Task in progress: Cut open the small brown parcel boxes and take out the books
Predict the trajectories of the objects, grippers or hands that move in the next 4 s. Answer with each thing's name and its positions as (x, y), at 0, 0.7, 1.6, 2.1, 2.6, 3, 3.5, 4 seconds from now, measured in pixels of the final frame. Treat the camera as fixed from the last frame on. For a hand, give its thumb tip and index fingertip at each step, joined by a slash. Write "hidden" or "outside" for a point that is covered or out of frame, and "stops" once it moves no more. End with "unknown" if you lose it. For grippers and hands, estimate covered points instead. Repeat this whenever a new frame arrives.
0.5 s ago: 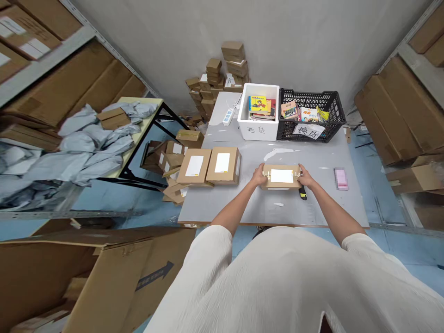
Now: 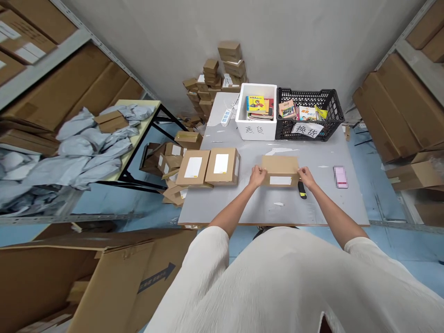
small brown parcel box: (280, 171) (281, 178) (283, 175) (282, 175) (268, 170) (268, 170) (288, 168) (272, 167)
left hand: (265, 169)/(263, 171) (267, 180)/(262, 167) (267, 176)/(264, 168) (288, 182)/(291, 173) (278, 171)/(279, 161) (264, 168)/(265, 159) (286, 173)/(291, 165) (278, 167)/(276, 159)
right hand: (296, 170)/(298, 170) (295, 181)/(299, 169) (298, 178)/(300, 174) (298, 177)/(299, 175) (284, 173)/(285, 166) (280, 172)/(285, 162) (299, 168)/(302, 160) (291, 171)/(291, 169)

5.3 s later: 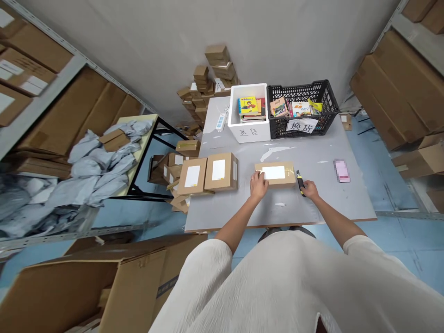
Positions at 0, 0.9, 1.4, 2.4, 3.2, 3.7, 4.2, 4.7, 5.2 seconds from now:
black and yellow utility knife: (300, 182) (310, 167) (276, 171) (274, 172) (289, 171) (311, 170) (316, 169) (315, 174) (304, 172)
left hand: (266, 181)/(266, 174) (271, 181)/(271, 175) (270, 184)/(274, 178) (269, 183)/(273, 179) (269, 183)/(272, 177) (270, 183)/(272, 178) (285, 182)/(285, 174) (289, 185)/(288, 176) (281, 185)/(282, 176)
right hand: (302, 188)/(303, 185) (312, 172)/(311, 171) (283, 173)/(281, 171) (281, 172)/(281, 171) (296, 170)/(295, 171) (317, 170)/(315, 171) (323, 172)/(320, 170) (319, 175)/(317, 174) (309, 172)/(306, 172)

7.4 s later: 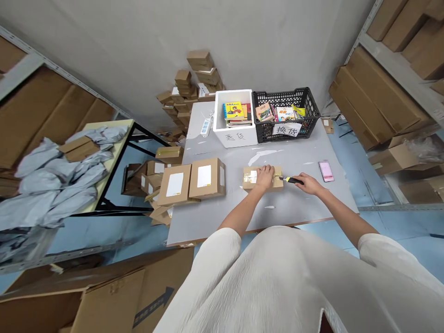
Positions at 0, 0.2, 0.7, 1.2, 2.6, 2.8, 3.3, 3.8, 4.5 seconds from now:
black and yellow utility knife: (292, 180) (291, 180) (289, 179) (297, 174) (279, 171) (279, 171) (281, 173) (283, 173) (288, 175)
left hand: (272, 176)/(275, 170) (272, 176)/(275, 168) (272, 177)/(276, 168) (272, 176)/(275, 168) (273, 188)/(268, 180) (273, 186)/(268, 177) (277, 185)/(269, 172) (269, 192)/(277, 174) (269, 189)/(274, 177)
right hand: (296, 184)/(291, 178) (295, 183)/(290, 178) (294, 183)/(289, 177) (301, 179)/(298, 172) (281, 175)/(280, 172) (280, 177)/(281, 175) (279, 175)/(281, 175) (281, 173)/(283, 173) (288, 177)/(289, 177)

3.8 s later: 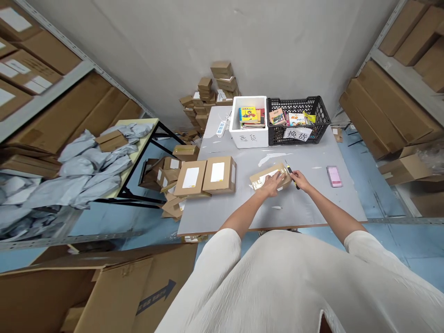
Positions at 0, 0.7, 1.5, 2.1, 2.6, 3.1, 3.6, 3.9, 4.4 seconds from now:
black and yellow utility knife: (291, 174) (296, 176) (294, 178) (298, 183) (298, 180) (293, 182) (300, 176) (297, 175) (285, 178)
left hand: (276, 191)/(286, 174) (277, 188)/(282, 177) (277, 190)/(282, 179) (277, 189)/(282, 178) (275, 178)/(280, 170) (277, 178)/(280, 168) (277, 178)/(280, 168) (277, 179)/(278, 170) (262, 189)/(256, 174)
right hand: (289, 174)/(291, 175) (296, 178)/(297, 178) (293, 181)/(296, 182) (295, 185)/(298, 186) (298, 182)/(295, 180) (297, 184)/(293, 179) (302, 181)/(298, 175) (298, 180)/(297, 175) (285, 182)/(285, 178)

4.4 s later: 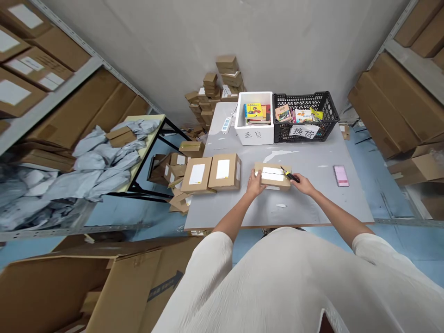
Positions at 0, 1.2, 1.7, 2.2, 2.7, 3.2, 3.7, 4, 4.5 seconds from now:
small brown parcel box: (273, 176) (282, 178) (285, 181) (284, 169) (285, 174) stops
black and yellow utility knife: (291, 176) (302, 177) (307, 172) (307, 173) (306, 167) (283, 172) (280, 172) (280, 171) (289, 169)
right hand: (291, 181)/(290, 176) (301, 181)/(301, 179) (305, 174)/(306, 174) (304, 170)/(305, 171) (306, 170)/(305, 170) (287, 175)/(284, 173) (283, 173)/(281, 172) (283, 173)/(281, 173) (288, 172)/(288, 173)

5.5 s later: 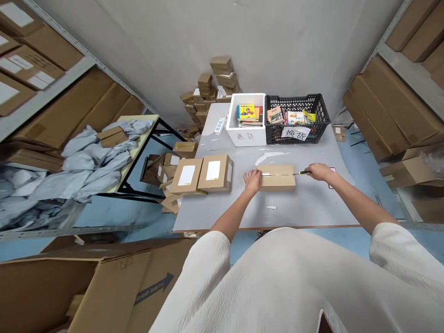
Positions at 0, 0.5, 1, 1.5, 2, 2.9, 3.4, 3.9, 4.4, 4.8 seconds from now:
left hand: (257, 181)/(264, 174) (286, 187)/(287, 177) (284, 186)/(286, 177) (284, 186)/(286, 176) (285, 186)/(286, 176) (286, 177)/(286, 171) (284, 175)/(287, 168) stops

